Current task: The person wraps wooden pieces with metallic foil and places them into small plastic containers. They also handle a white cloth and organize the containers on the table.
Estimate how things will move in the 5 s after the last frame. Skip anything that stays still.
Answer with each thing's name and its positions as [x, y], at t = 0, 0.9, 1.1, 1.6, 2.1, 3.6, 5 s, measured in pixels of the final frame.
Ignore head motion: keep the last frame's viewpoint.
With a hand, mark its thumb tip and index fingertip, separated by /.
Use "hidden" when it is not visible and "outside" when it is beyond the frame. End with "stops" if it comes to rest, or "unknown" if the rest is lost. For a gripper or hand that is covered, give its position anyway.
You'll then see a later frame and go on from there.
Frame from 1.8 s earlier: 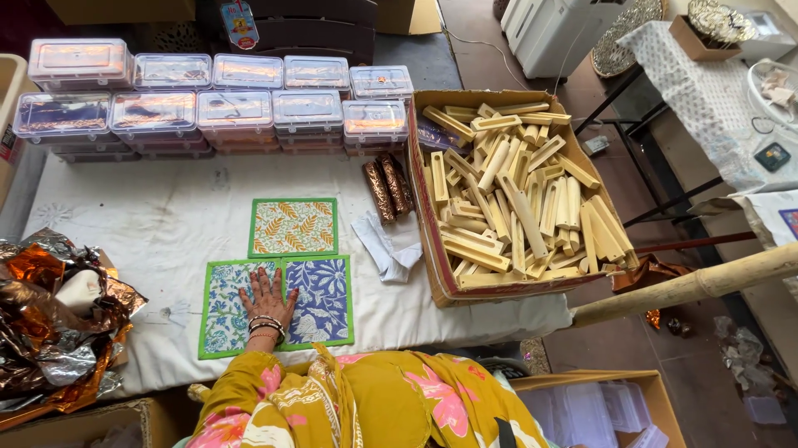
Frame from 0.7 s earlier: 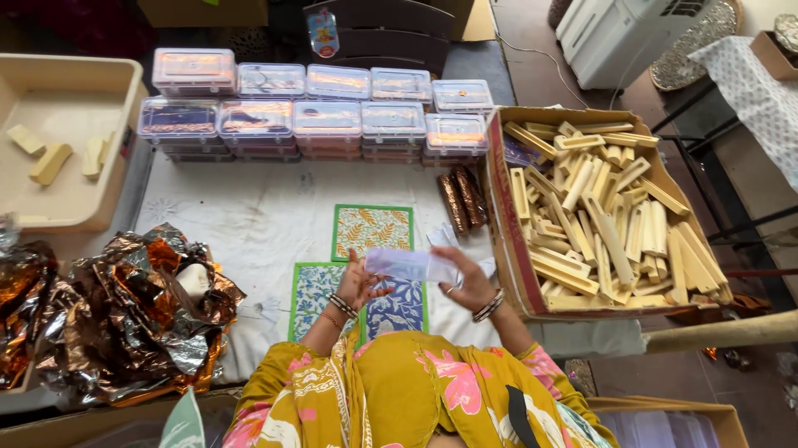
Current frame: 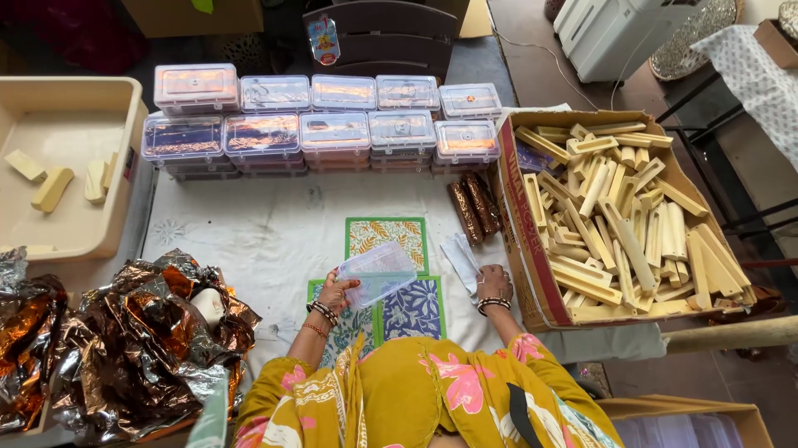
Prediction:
clear plastic container: [375, 274] [376, 275] [375, 273] [381, 275] [400, 277] [412, 236] [426, 259]
white cloth: [464, 263] [397, 289] [403, 274] [405, 272] [403, 287] [405, 258] [438, 246]
left hand: [359, 283]/[347, 267] [391, 279]/[398, 267] [376, 284]/[370, 270] [369, 293]/[348, 277] [392, 298]/[380, 277] [386, 242]/[379, 237] [423, 272]/[405, 259]
right hand: [473, 282]/[481, 264] [397, 304]/[387, 274] [404, 284]/[393, 260] [413, 283]/[402, 261] [397, 288]/[394, 266] [406, 279]/[399, 252] [455, 226]/[441, 223]

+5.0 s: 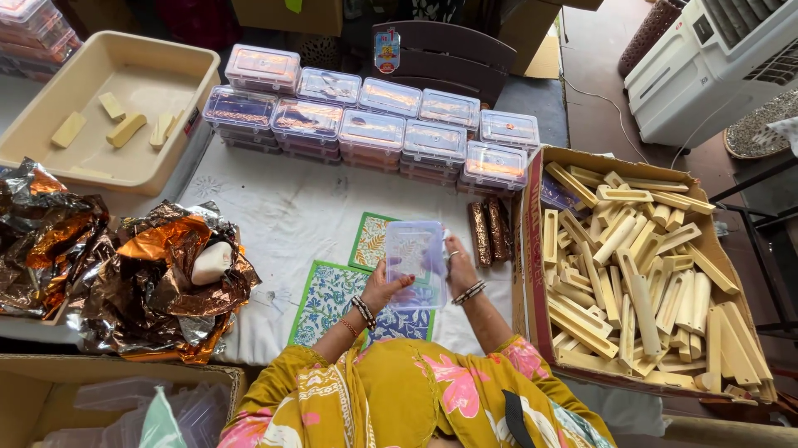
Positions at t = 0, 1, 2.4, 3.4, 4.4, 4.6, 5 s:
clear plastic container: [415, 264] [400, 259] [405, 256] [398, 239] [398, 258] [397, 248] [398, 258]
white cloth: [438, 259] [428, 259] [441, 261] [437, 262] [482, 299] stops
left hand: [407, 273]/[396, 259] [386, 253]/[386, 249] [383, 249]/[381, 240] [382, 253]/[371, 237] [380, 264]/[377, 264] [374, 253]/[375, 254] [376, 256]/[373, 248]
right hand: [451, 239]/[440, 234] [415, 262]/[424, 236] [456, 243]/[445, 239] [433, 268]/[436, 248] [476, 309]/[491, 286] [472, 295]/[493, 274] [423, 290]/[432, 265]

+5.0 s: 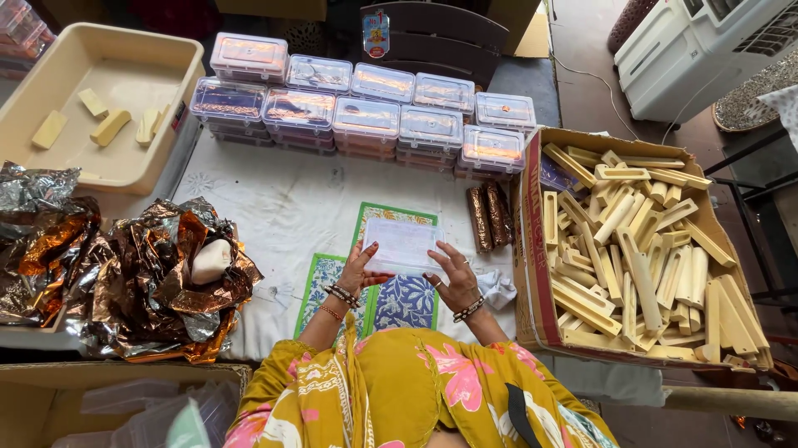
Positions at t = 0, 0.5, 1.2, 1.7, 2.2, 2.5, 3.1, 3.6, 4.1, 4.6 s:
clear plastic container: [401, 246] [398, 259] [405, 266] [407, 255] [414, 251] stops
copper foil-wrapped piece: [479, 219] [479, 219] [479, 219] [479, 219] [479, 219] [479, 219] [482, 215] [483, 226] [448, 239] [439, 255]
left hand: [375, 246]/[371, 238] [386, 264]/[365, 231] [385, 282]/[383, 239] [374, 277]/[371, 257] [368, 278]/[361, 263] [364, 275]/[364, 266] [364, 276]/[365, 267] [365, 276]/[365, 267] [395, 250]/[387, 222] [410, 250]/[412, 233]
right hand: [425, 277]/[432, 251] [434, 271]/[433, 259] [445, 266]/[434, 267] [443, 247]/[439, 244] [490, 235]/[504, 222] [481, 245]/[490, 233] [480, 247]/[488, 237] [480, 250]/[490, 240] [486, 262]/[476, 251] [479, 262]/[468, 254]

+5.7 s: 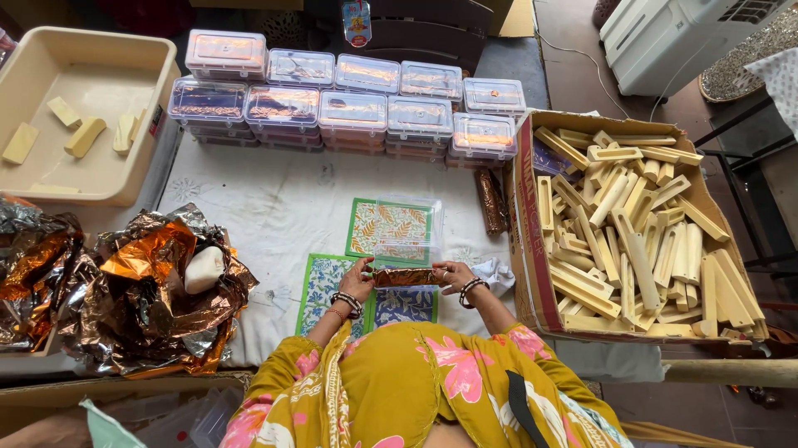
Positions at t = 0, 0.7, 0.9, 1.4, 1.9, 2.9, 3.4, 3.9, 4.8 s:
copper foil-wrapped piece: [490, 200] [490, 200] [490, 200] [490, 198] [485, 208] [461, 221] [418, 257] [413, 253] [413, 248]
left hand: [374, 283]/[374, 257] [379, 276]/[372, 260] [378, 274]/[370, 261] [362, 272]/[363, 266] [364, 273]/[366, 266] [363, 262]/[362, 253] [396, 258]/[402, 213] [390, 249]/[389, 226] [382, 241]/[383, 236]
right hand: [435, 271]/[431, 266] [431, 274]/[433, 269] [434, 265]/[437, 260] [484, 223]/[494, 209] [487, 228]/[492, 215] [482, 240]/[473, 239] [458, 268]/[435, 268] [453, 255]/[432, 252] [452, 246]/[446, 241]

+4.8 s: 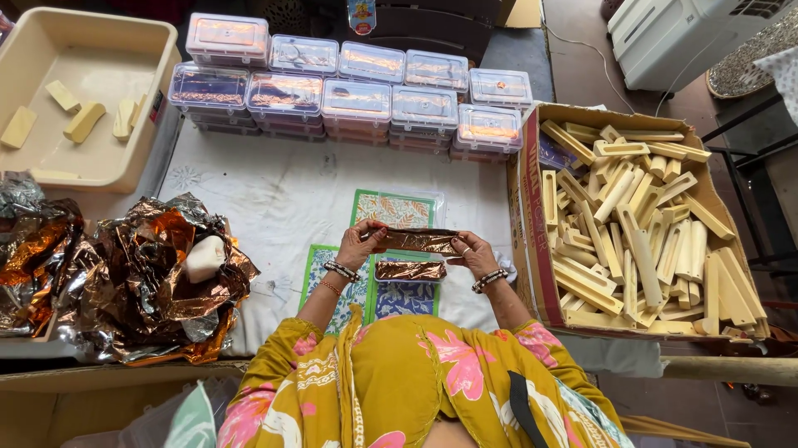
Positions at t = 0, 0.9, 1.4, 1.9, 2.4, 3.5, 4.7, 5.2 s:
clear plastic container: [410, 255] [410, 255] [410, 255] [409, 247] [408, 245] [407, 261] [394, 246] [357, 140]
left hand: [386, 234]/[386, 230] [389, 257]/[384, 251] [385, 259]/[380, 248] [382, 250]/[379, 245] [384, 234]/[368, 215] [386, 267]/[370, 241] [388, 256]/[384, 259] [350, 157]/[348, 160]
right hand: [455, 240]/[450, 235] [445, 251]/[441, 249] [436, 251]/[438, 251] [434, 250]/[449, 243] [444, 233]/[446, 234] [433, 265]/[443, 254] [429, 263]/[427, 262] [435, 265]/[433, 275]

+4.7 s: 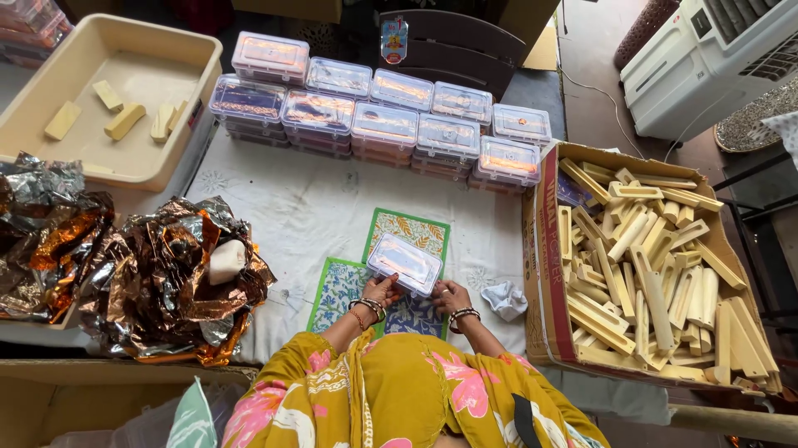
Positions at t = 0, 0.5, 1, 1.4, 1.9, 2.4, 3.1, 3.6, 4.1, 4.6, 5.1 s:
clear plastic container: [404, 264] [378, 159] [341, 71] [335, 61] [336, 66] [337, 72] stops
left hand: [397, 273]/[392, 275] [368, 173]/[366, 175] [342, 79]/[339, 90] [336, 62]/[326, 79] [339, 75]/[322, 89] [372, 143]/[358, 132] [390, 316]/[393, 299] [394, 314]/[395, 293] [394, 307]/[388, 288] stops
right hand: [436, 284]/[434, 283] [442, 286]/[439, 296] [438, 278]/[438, 293] [436, 279]/[437, 294] [440, 279]/[441, 295] [440, 279]/[441, 295] [441, 285]/[440, 300] [471, 312]/[467, 308] [646, 304]/[639, 299] [616, 284]/[617, 273] [570, 260]/[581, 243]

